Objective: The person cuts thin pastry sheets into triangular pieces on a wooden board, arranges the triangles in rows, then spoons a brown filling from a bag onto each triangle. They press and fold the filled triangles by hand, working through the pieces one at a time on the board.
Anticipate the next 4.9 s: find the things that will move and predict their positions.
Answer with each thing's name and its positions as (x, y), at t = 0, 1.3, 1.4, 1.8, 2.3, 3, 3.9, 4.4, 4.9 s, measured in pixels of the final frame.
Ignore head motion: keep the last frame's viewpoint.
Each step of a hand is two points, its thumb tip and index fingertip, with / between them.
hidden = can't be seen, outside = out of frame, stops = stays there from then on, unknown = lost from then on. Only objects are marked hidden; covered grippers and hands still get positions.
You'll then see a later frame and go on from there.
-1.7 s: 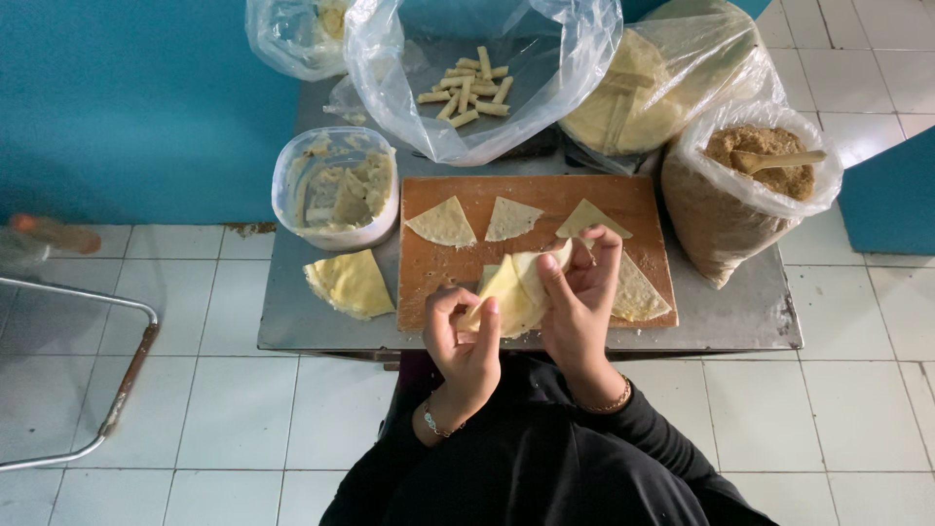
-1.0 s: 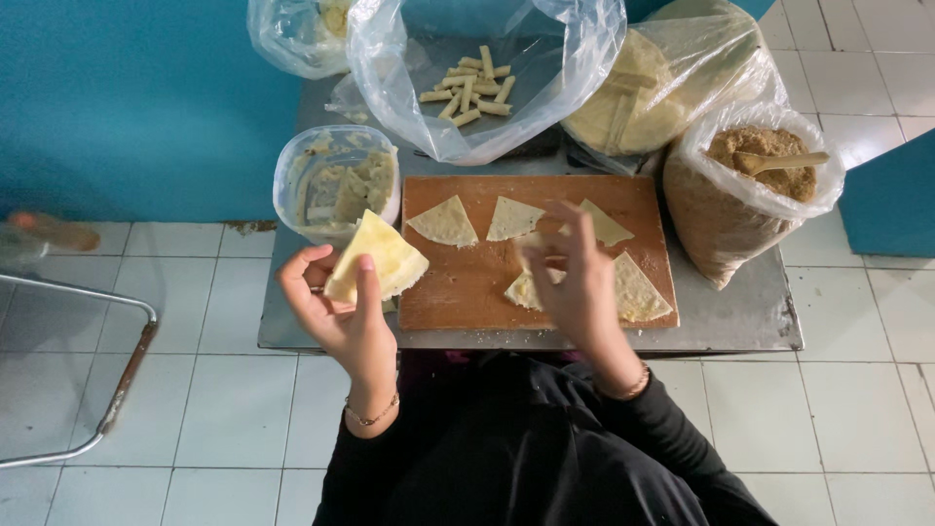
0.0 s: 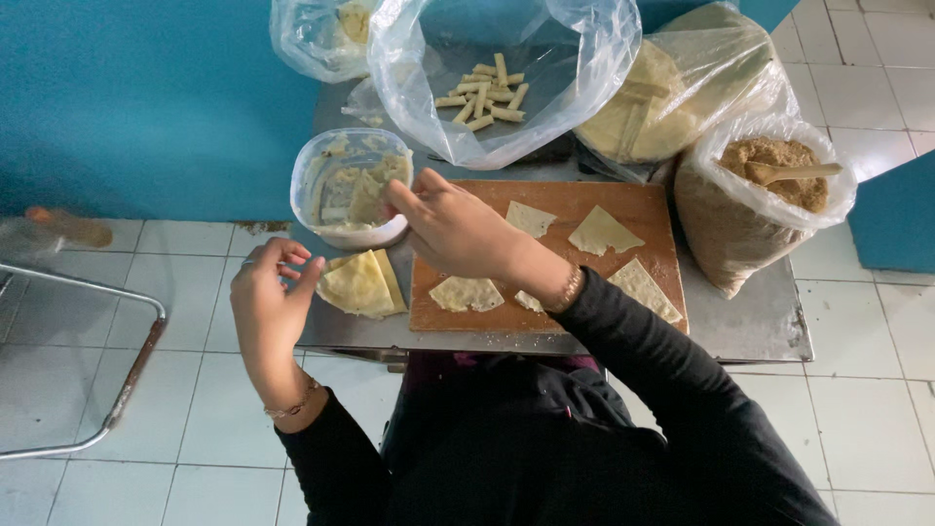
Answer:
left hand: (322, 262)/(303, 255) (334, 241)/(289, 202) (325, 243)/(287, 207) (459, 314)/(462, 287) (466, 320)/(467, 297) (466, 322)/(474, 300) (487, 319)/(484, 301) (554, 328)/(557, 302) (555, 328)/(557, 300)
right hand: (415, 232)/(391, 210) (401, 238)/(367, 197) (433, 239)/(401, 191) (503, 296)/(473, 264) (517, 302)/(473, 282) (506, 296)/(477, 268) (601, 289)/(564, 246) (587, 303)/(556, 273) (592, 301)/(563, 262)

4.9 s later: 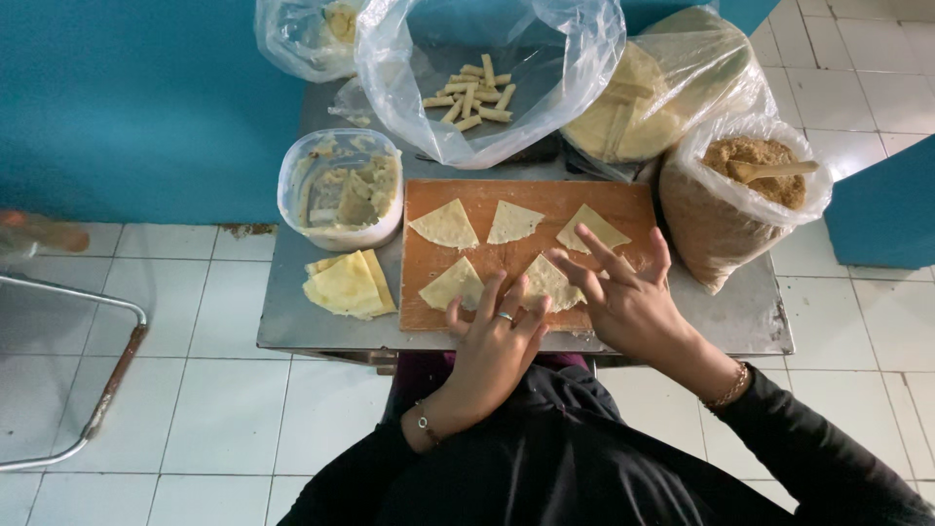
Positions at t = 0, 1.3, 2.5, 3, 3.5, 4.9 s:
left hand: (543, 327)/(545, 299) (619, 341)/(621, 296) (621, 337)/(622, 297) (626, 339)/(620, 297) (598, 286)/(596, 244) (596, 285)/(594, 252)
right hand: (579, 300)/(549, 261) (663, 310)/(645, 269) (631, 317)/(625, 276) (660, 282)/(663, 248) (622, 247)/(617, 217) (620, 250)/(591, 223)

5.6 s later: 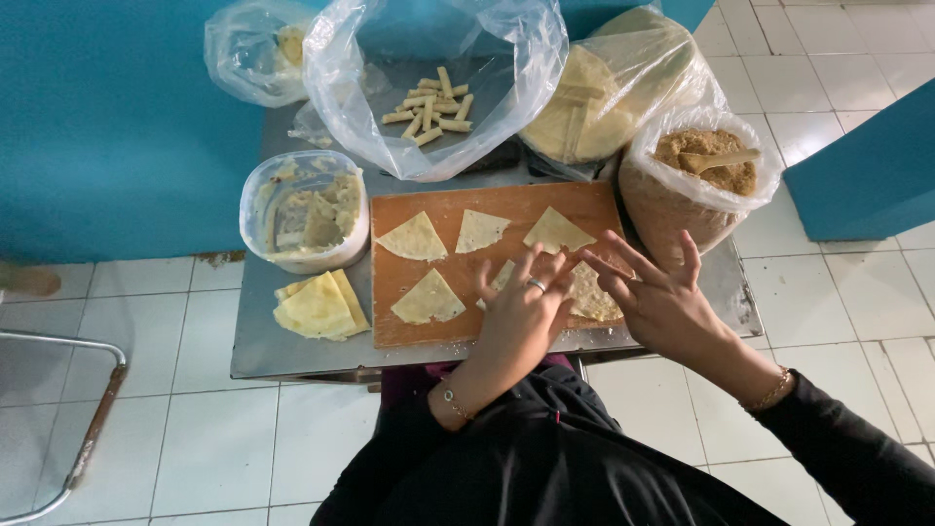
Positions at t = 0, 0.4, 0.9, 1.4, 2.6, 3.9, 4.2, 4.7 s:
left hand: (572, 298)/(571, 277) (579, 321)/(577, 294) (510, 277)/(493, 249) (505, 275)/(484, 246) (465, 275)/(455, 252) (445, 277)/(441, 247) stops
right hand: (625, 290)/(592, 269) (639, 276)/(609, 245) (521, 236)/(504, 183) (509, 237)/(472, 206) (487, 234)/(452, 201) (462, 244)/(429, 216) (466, 232)/(438, 207) (472, 242)/(447, 217)

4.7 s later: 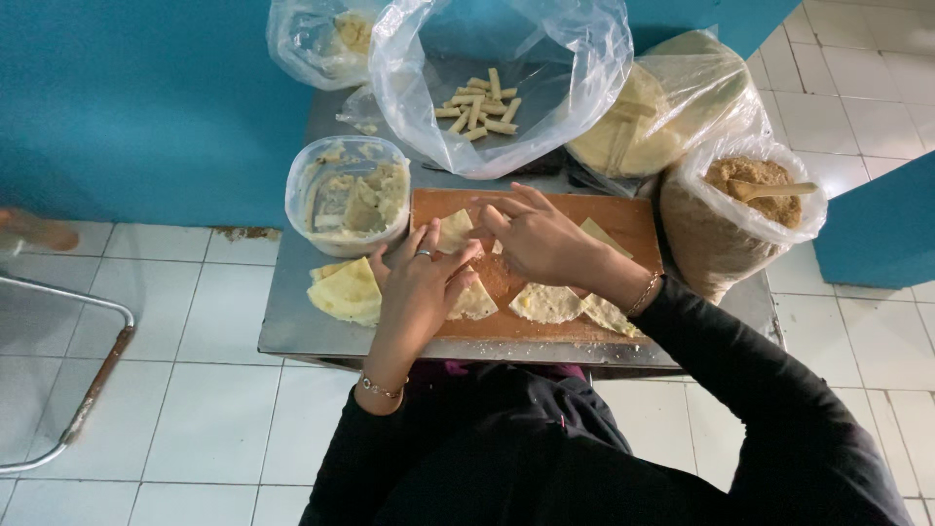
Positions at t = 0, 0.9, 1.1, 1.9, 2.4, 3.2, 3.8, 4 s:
pale plastic spoon: (771, 190) (771, 190) (771, 190) (765, 189) (762, 189) (792, 194) (807, 196) (781, 206)
left hand: (476, 274)/(477, 245) (441, 250)/(436, 233) (441, 252)/(438, 235) (442, 259)/(447, 249) (462, 263)/(455, 255) (473, 268)/(462, 253) (455, 261)/(456, 241) (444, 239)/(441, 222)
right hand: (505, 246)/(484, 218) (489, 284)/(459, 240) (509, 275)/(470, 244) (702, 206)/(724, 191) (791, 195)/(796, 199) (863, 197)/(843, 215) (890, 203)/(861, 212) (868, 205)/(839, 212)

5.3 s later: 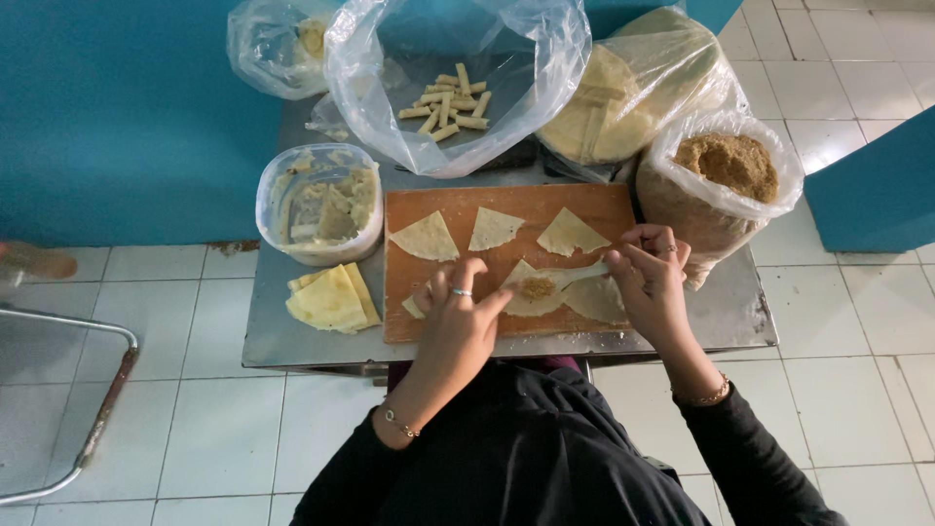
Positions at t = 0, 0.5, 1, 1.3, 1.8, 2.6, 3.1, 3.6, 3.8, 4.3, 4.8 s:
pale plastic spoon: (570, 276) (563, 274) (564, 271) (542, 273) (473, 281) (467, 279) (467, 279) (486, 272) (526, 271) (643, 291) (638, 291)
left hand: (491, 309)/(516, 282) (496, 317)/(519, 288) (498, 319)/(523, 290) (450, 318)/(475, 292) (408, 325)/(431, 292) (417, 327)/(442, 298) (415, 332)/(439, 302) (427, 317)/(433, 305) (443, 307)/(440, 302) (567, 317)/(607, 301) (571, 313)/(601, 288)
right hand: (610, 260)/(606, 257) (601, 259)/(601, 261) (609, 256)/(606, 256) (584, 256)/(584, 262) (507, 269)/(510, 264) (500, 269)/(503, 265) (503, 270)/(503, 266) (528, 261)/(531, 260) (577, 259)/(581, 260) (692, 288)/(691, 283) (684, 290)/(680, 286)

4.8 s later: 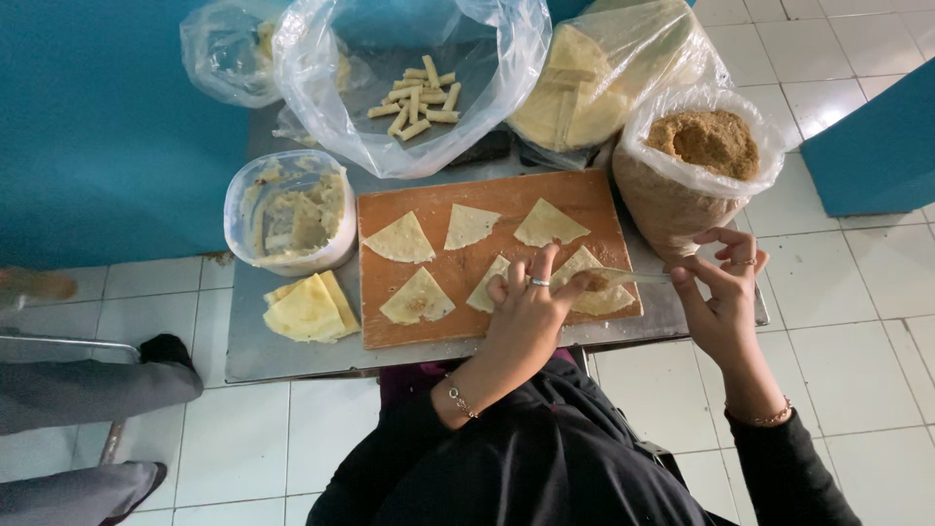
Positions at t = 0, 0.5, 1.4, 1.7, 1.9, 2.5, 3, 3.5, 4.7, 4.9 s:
pale plastic spoon: (625, 276) (628, 276) (634, 269) (635, 247) (571, 235) (491, 207) (490, 204) (492, 202) (753, 124) (730, 124)
left hand: (558, 303)/(587, 277) (560, 312)/(585, 287) (559, 313)/(585, 288) (499, 278)/(516, 256) (449, 257)/(466, 236) (441, 245)/(474, 221) (442, 242)/(472, 221) (439, 244)/(475, 218) (463, 236)/(468, 231) (471, 241)/(478, 236)
right hand: (672, 273)/(668, 269) (675, 272)/(670, 268) (685, 264)/(685, 261) (682, 241)/(680, 241) (620, 221)/(624, 218) (529, 200)/(536, 193) (530, 198)/(531, 187) (536, 193)/(538, 185) (823, 144)/(817, 152) (797, 144)/(799, 147)

